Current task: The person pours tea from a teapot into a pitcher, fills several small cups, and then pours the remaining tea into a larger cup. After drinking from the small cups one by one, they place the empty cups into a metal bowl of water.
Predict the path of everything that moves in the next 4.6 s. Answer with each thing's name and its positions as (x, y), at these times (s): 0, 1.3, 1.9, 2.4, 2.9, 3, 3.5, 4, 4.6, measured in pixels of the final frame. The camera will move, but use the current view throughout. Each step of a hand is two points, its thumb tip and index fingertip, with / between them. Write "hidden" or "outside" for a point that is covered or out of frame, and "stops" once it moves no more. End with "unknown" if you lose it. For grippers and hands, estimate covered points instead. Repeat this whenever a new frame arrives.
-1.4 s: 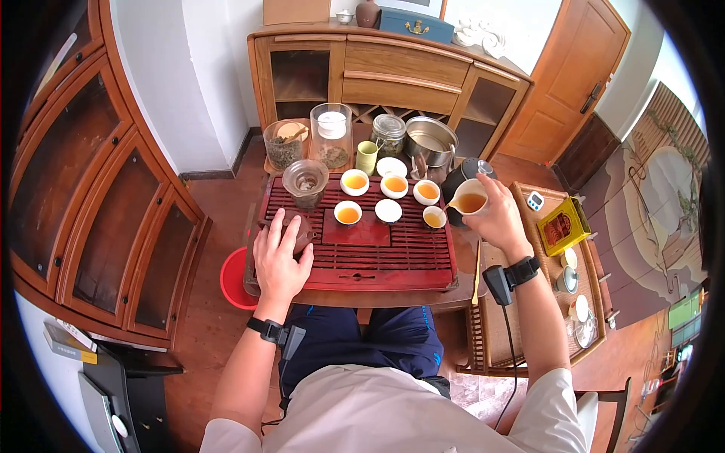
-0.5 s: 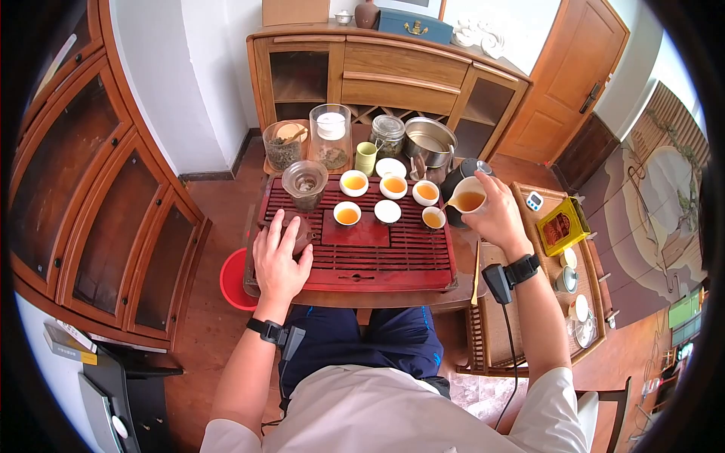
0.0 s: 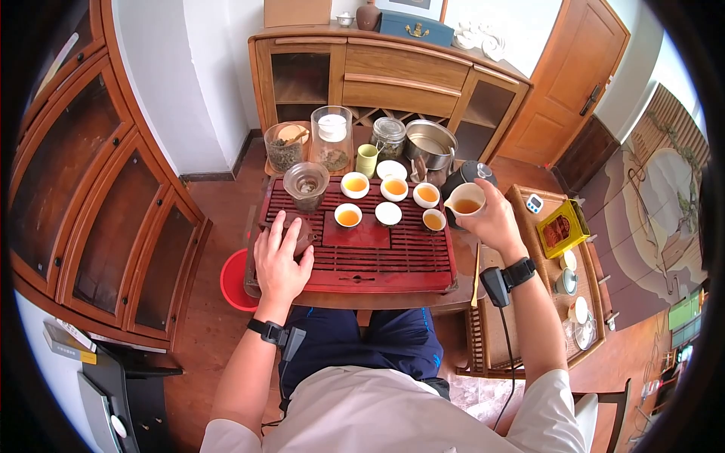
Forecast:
white ceramic tea pitcher: (466, 202) (413, 193) (417, 188) (418, 186) (420, 186) (421, 184) (400, 174) (373, 190) (384, 177)
right hand: (463, 219)/(477, 180) (418, 213)/(419, 167) (423, 206)/(421, 162) (425, 203)/(424, 159) (425, 205)/(426, 160) (423, 204)/(428, 160) (393, 192)/(412, 151) (378, 211)/(376, 166) (376, 195)/(396, 153)

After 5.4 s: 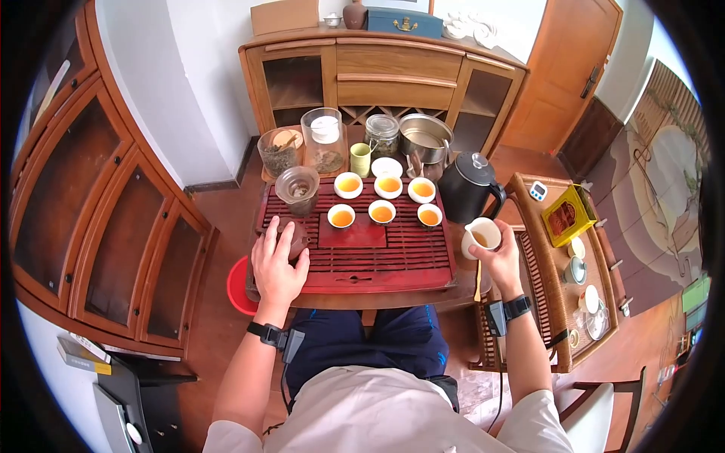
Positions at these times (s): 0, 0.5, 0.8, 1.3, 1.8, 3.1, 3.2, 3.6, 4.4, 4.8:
white ceramic tea pitcher: (480, 238) (475, 244) (475, 244) (475, 244) (475, 244) (517, 146) (511, 143) (500, 148) stops
right hand: (471, 246)/(492, 221) (480, 254)/(499, 231) (507, 250)/(499, 241) (507, 254)/(497, 244) (515, 248)/(499, 238) (505, 156)/(527, 134) (501, 154)/(521, 130) (497, 161)/(513, 130) (498, 161)/(509, 128) (501, 157)/(512, 123)

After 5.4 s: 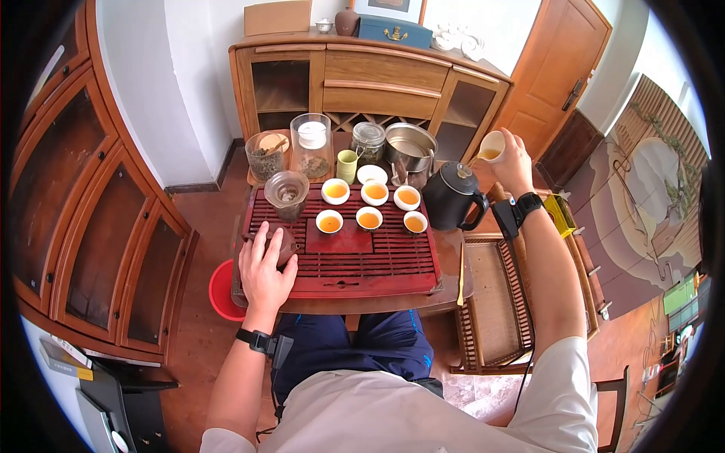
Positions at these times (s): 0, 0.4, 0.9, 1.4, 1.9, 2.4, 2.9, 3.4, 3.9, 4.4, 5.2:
right hand: (496, 161)/(503, 129) (496, 160)/(502, 129) (488, 157)/(508, 137) (483, 166)/(499, 141) (482, 168)/(493, 141) (478, 166)/(493, 137) (487, 167)/(495, 135) (493, 164)/(496, 132) (494, 162)/(496, 130) (488, 162)/(498, 131) (482, 167)/(491, 137)

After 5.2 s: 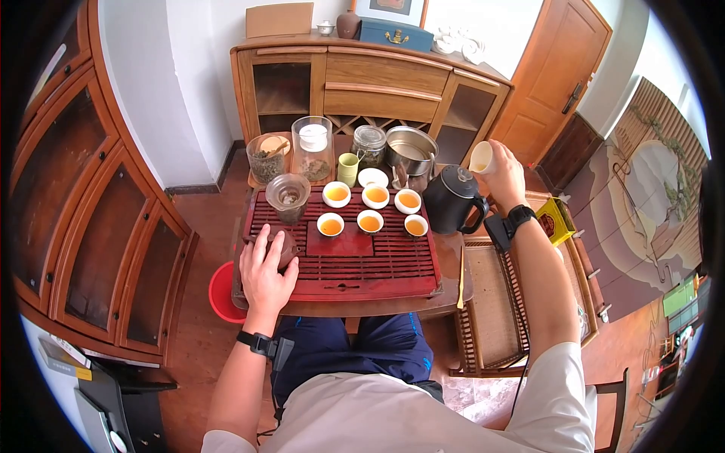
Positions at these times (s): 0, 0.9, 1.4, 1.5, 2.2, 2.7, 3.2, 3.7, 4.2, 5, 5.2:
white ceramic tea pitcher: (481, 159) (481, 156) (480, 154) (479, 154) (473, 154) (468, 160) (466, 161) (480, 157) (474, 232) (467, 247) (465, 252)
right hand: (483, 171)/(491, 141) (490, 169)/(489, 138) (492, 167)/(487, 136) (490, 166)/(485, 135) (484, 164)/(472, 137) (480, 164)/(467, 144) (474, 164)/(463, 146) (479, 171)/(488, 139) (456, 242)/(480, 219) (421, 241)/(439, 216) (410, 235)/(427, 215)

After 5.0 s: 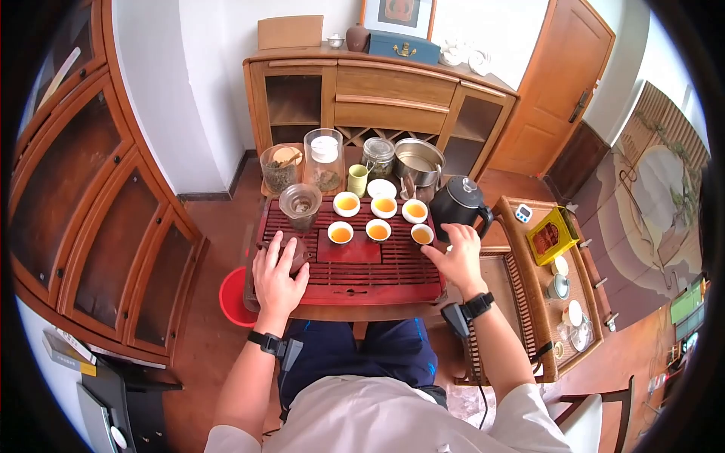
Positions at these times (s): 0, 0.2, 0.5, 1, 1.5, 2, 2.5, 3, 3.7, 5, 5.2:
small teacup with white interior: (421, 234) (422, 235) (422, 235) (429, 233) (487, 228) (495, 245) (485, 251) (478, 236) (447, 224) (420, 230) (420, 230)
small teacup with white interior: (378, 231) (378, 231) (378, 231) (378, 231) (378, 231) (378, 231) (378, 231) (378, 231) (378, 231) (380, 233) (397, 239)
right hand: (427, 249)/(444, 225) (416, 243)/(432, 224) (415, 245)/(430, 228) (419, 247)/(435, 226) (479, 240)/(485, 218) (489, 255)/(497, 234) (481, 264)/(491, 242) (486, 242)/(475, 230) (440, 235)/(450, 216) (374, 245)/(392, 225) (390, 255)/(400, 231)

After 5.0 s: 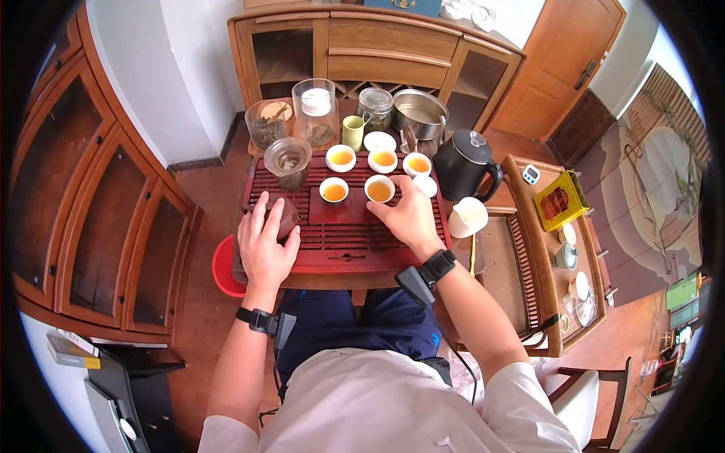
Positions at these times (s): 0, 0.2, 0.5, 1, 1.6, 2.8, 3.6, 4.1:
small teacup with white interior: (379, 190) (399, 196) (460, 199) (494, 210) (490, 208) (390, 182) (381, 183) (381, 183)
small teacup with white interior: (334, 190) (334, 190) (334, 190) (334, 190) (334, 190) (334, 190) (333, 192) (359, 203)
right hand: (373, 204)/(392, 181) (391, 215)/(402, 188) (451, 214)/(461, 186) (486, 223)/(498, 196) (487, 227)/(496, 194) (388, 194)/(399, 173) (323, 210)/(352, 189) (350, 221)/(369, 195)

